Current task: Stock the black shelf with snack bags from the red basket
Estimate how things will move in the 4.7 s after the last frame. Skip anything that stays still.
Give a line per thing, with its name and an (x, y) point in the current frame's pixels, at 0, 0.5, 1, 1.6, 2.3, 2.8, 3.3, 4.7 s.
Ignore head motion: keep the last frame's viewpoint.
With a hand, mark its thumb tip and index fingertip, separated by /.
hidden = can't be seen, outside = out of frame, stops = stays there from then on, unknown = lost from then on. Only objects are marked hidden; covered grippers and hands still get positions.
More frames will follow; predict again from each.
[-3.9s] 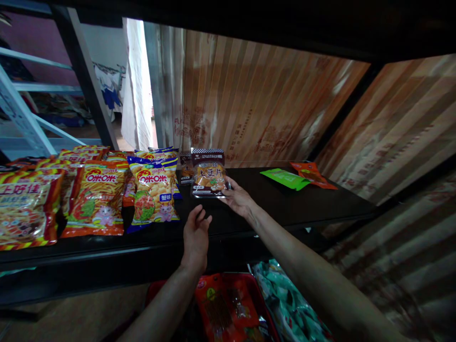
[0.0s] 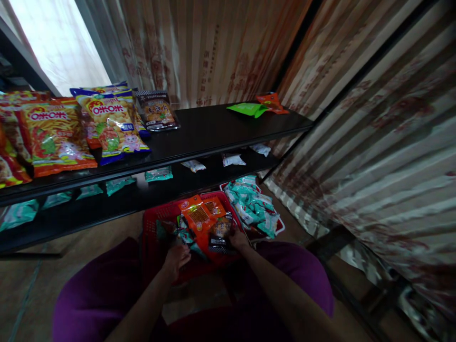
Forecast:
brown potato chip bag with checkered top: (222, 232) (214, 232) (196, 217) (203, 221) (207, 207) (206, 205) (204, 203) (208, 195)
left hand: (185, 249)/(184, 248) (204, 244)/(202, 247) (184, 230)/(185, 223) (194, 198)/(196, 196) (192, 185)/(194, 188) (195, 187)/(196, 189) (189, 188)/(191, 191) (198, 195)/(198, 196)
right hand: (230, 238)/(231, 230) (215, 236)/(219, 236) (209, 229)/(210, 239) (210, 195)/(205, 194) (221, 182)/(218, 185) (222, 181)/(219, 183) (222, 185)/(218, 185) (224, 181)/(223, 183)

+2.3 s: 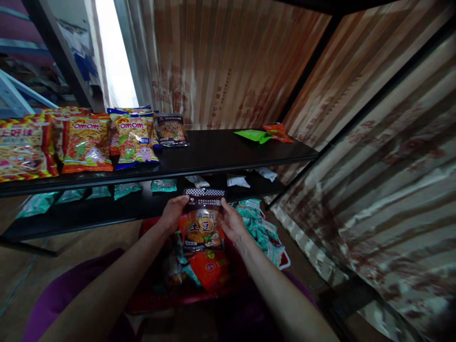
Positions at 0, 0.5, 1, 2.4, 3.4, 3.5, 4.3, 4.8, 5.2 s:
brown potato chip bag with checkered top: (203, 220) (203, 219) (200, 216) (206, 209) (200, 201) (201, 200) (202, 198) (204, 190) (211, 186)
left hand: (191, 197)/(193, 200) (194, 199)/(195, 201) (189, 200)/(190, 203) (195, 207)/(197, 209) (189, 205)/(191, 203) (190, 204)/(192, 203) (189, 202)/(192, 201) (190, 196)/(194, 193) (202, 205)/(203, 199)
right hand: (220, 198)/(217, 200) (221, 197)/(218, 199) (219, 201)/(216, 200) (222, 197)/(222, 200) (217, 207)/(219, 209) (218, 206)/(220, 207) (219, 211)/(223, 213) (224, 212)/(225, 211) (229, 209)/(233, 210)

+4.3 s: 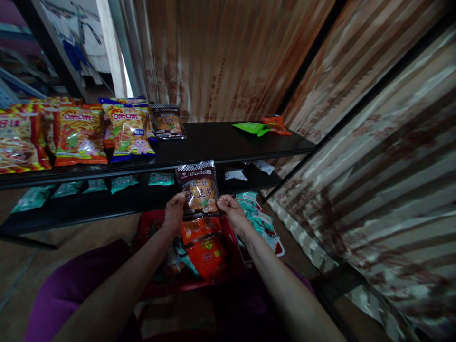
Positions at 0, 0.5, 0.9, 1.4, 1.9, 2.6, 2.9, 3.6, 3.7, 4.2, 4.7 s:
brown potato chip bag with checkered top: (199, 190) (201, 182) (208, 178) (206, 177) (205, 176) (208, 177) (209, 176) (198, 193) stops
left hand: (186, 194)/(189, 193) (187, 188)/(191, 186) (199, 197)/(200, 191) (201, 204)/(201, 195) (199, 206)/(201, 196) (200, 205)/(198, 193) (203, 195)/(197, 183) (188, 193)/(188, 188) (188, 194)/(189, 189) (179, 177)/(184, 177) (177, 169)/(180, 169)
right hand: (216, 202)/(220, 204) (221, 204)/(222, 202) (226, 201)/(229, 201) (225, 198)/(228, 199) (220, 203)/(226, 197) (228, 199)/(231, 198) (225, 205)/(226, 206) (229, 199)/(226, 194) (228, 196)/(223, 195) (218, 206)/(215, 201) (217, 209)/(212, 201)

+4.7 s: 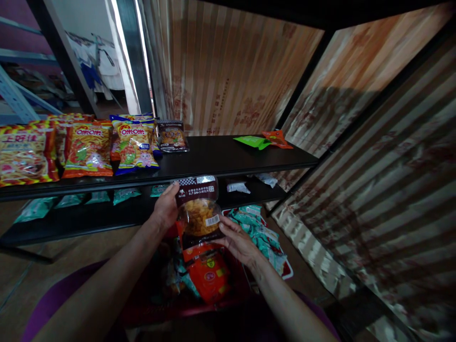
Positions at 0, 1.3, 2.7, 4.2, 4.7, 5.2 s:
brown potato chip bag with checkered top: (199, 211) (210, 196) (204, 203) (226, 192) (215, 195) (215, 193)
left hand: (179, 182)/(182, 182) (197, 219)/(198, 211) (193, 207)/(196, 207) (207, 204)/(206, 199) (209, 218)/(207, 215) (205, 217)/(204, 213)
right hand: (220, 225)/(215, 216) (223, 223)/(224, 204) (225, 223)/(223, 205) (235, 216)/(238, 199) (231, 216)/(230, 201) (228, 221)/(228, 204)

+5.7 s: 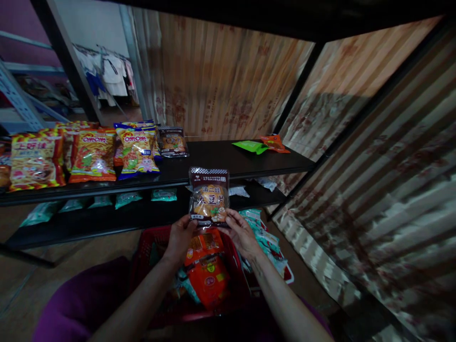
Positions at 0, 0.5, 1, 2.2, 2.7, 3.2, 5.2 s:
brown potato chip bag with checkered top: (209, 197) (203, 196) (202, 188) (179, 141) (176, 141) (176, 140) (177, 145)
left hand: (201, 220)/(200, 216) (193, 218)/(193, 213) (193, 209)/(192, 205) (174, 163)/(172, 156) (176, 165)/(173, 157) (180, 164)/(180, 156) (179, 161)/(175, 151)
right hand: (227, 217)/(226, 212) (222, 214)/(220, 211) (218, 207)/(220, 206) (191, 151)/(194, 149) (188, 151)/(191, 151) (189, 152)/(191, 151) (189, 149)/(188, 149)

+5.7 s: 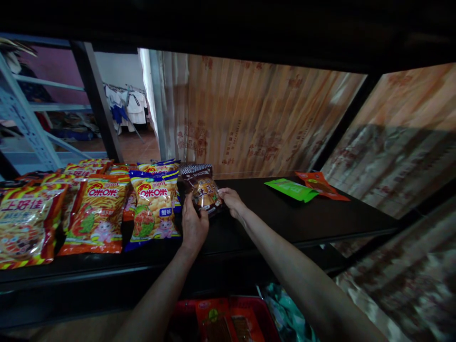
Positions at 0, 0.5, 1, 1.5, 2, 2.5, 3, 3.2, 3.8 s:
left hand: (201, 209)/(192, 193) (201, 208)/(199, 201) (196, 200)/(185, 188) (196, 205)/(193, 188) (197, 204)/(191, 190) (198, 205)/(193, 189) (198, 205)/(197, 186) (202, 203)/(197, 188) (203, 205)/(198, 191)
right hand: (219, 194)/(218, 194) (223, 196)/(220, 195) (217, 195)/(214, 194) (218, 198)/(217, 198) (214, 196)/(213, 199) (220, 199)/(221, 195) (221, 207)/(220, 208) (223, 193)/(223, 193) (214, 186)/(212, 184)

